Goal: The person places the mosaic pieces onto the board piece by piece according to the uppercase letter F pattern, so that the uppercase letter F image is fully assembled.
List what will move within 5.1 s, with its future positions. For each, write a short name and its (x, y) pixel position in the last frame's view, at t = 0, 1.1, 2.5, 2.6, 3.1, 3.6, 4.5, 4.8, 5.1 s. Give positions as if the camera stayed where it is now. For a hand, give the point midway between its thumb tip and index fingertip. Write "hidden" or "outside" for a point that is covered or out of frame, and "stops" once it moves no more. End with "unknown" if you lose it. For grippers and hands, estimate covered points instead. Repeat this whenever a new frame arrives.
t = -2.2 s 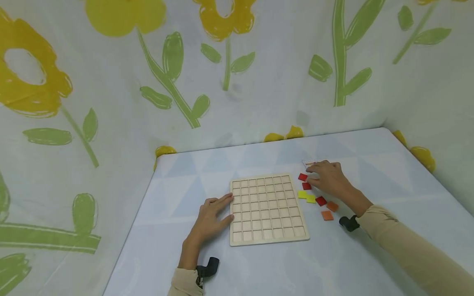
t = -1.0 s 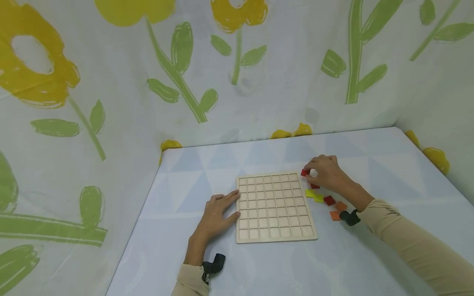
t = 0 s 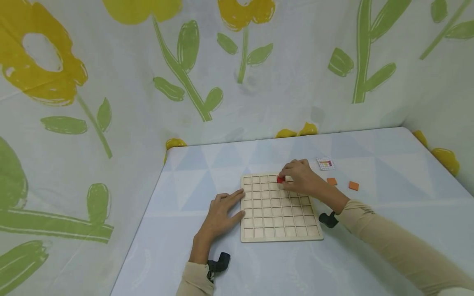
red square tile: (281, 179) (265, 186) stops
right hand: (280, 183) (266, 186) (289, 185) (293, 185) (307, 184) (319, 185) stops

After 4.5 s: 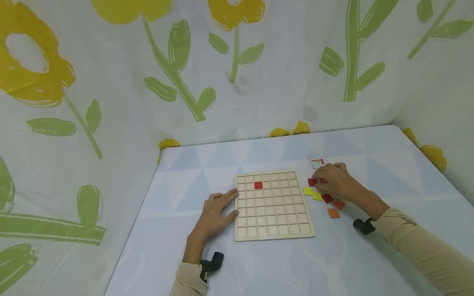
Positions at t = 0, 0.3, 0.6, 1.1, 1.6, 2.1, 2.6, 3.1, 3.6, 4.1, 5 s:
red square tile: (312, 182) (311, 181) (308, 181) (304, 180) (295, 180) (287, 180) (280, 181) (274, 183) (269, 183) (266, 184) (266, 184)
right hand: (314, 185) (313, 184) (311, 185) (306, 184) (297, 182) (287, 184) (281, 184) (274, 185) (270, 186) stops

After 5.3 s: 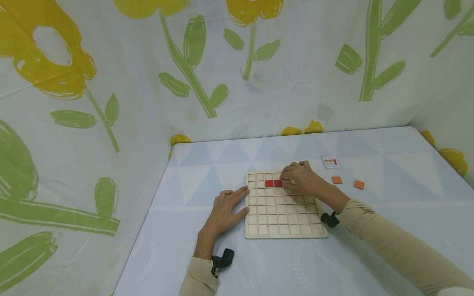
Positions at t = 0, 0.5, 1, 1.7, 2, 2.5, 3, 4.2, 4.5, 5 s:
red square tile: (339, 200) (339, 200) (339, 200) (339, 200) (340, 199) (340, 199) (340, 199) (324, 186) (318, 185) (312, 183)
right hand: (281, 184) (300, 185) (318, 189) (337, 196) (340, 199) (341, 203) (341, 203) (325, 190) (320, 187) (312, 186)

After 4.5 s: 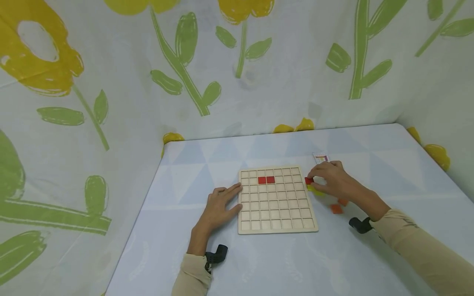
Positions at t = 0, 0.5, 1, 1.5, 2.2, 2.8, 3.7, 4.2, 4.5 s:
red square tile: (309, 181) (303, 179) (298, 179) (292, 178) (285, 177) (280, 178) stops
right hand: (310, 184) (303, 182) (298, 181) (292, 180) (284, 180) (280, 180) (279, 180) (280, 180) (287, 181)

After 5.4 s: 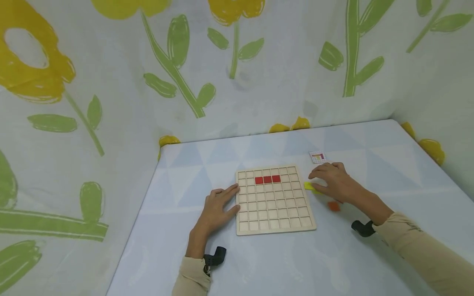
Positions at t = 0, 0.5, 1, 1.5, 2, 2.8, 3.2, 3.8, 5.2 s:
orange square tile: hidden hidden hidden (339, 196) (340, 197) (339, 195) (330, 189) (318, 186) (289, 183)
right hand: (311, 184) (320, 188) (324, 190) (334, 196) (338, 200) (338, 199) (330, 194) (318, 190) (288, 187)

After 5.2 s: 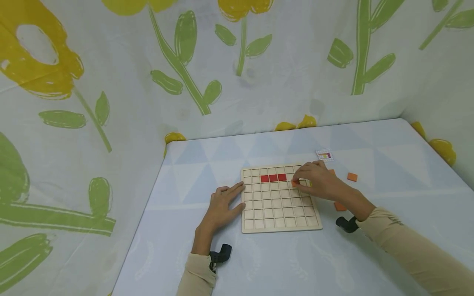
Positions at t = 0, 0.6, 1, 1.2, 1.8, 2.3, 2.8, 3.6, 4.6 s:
orange square tile: (295, 183) (284, 181) (278, 182) (275, 182) (268, 185) stops
right hand: (294, 186) (283, 185) (276, 185) (273, 185) (266, 189) (263, 188) (263, 189) (271, 186) (309, 182)

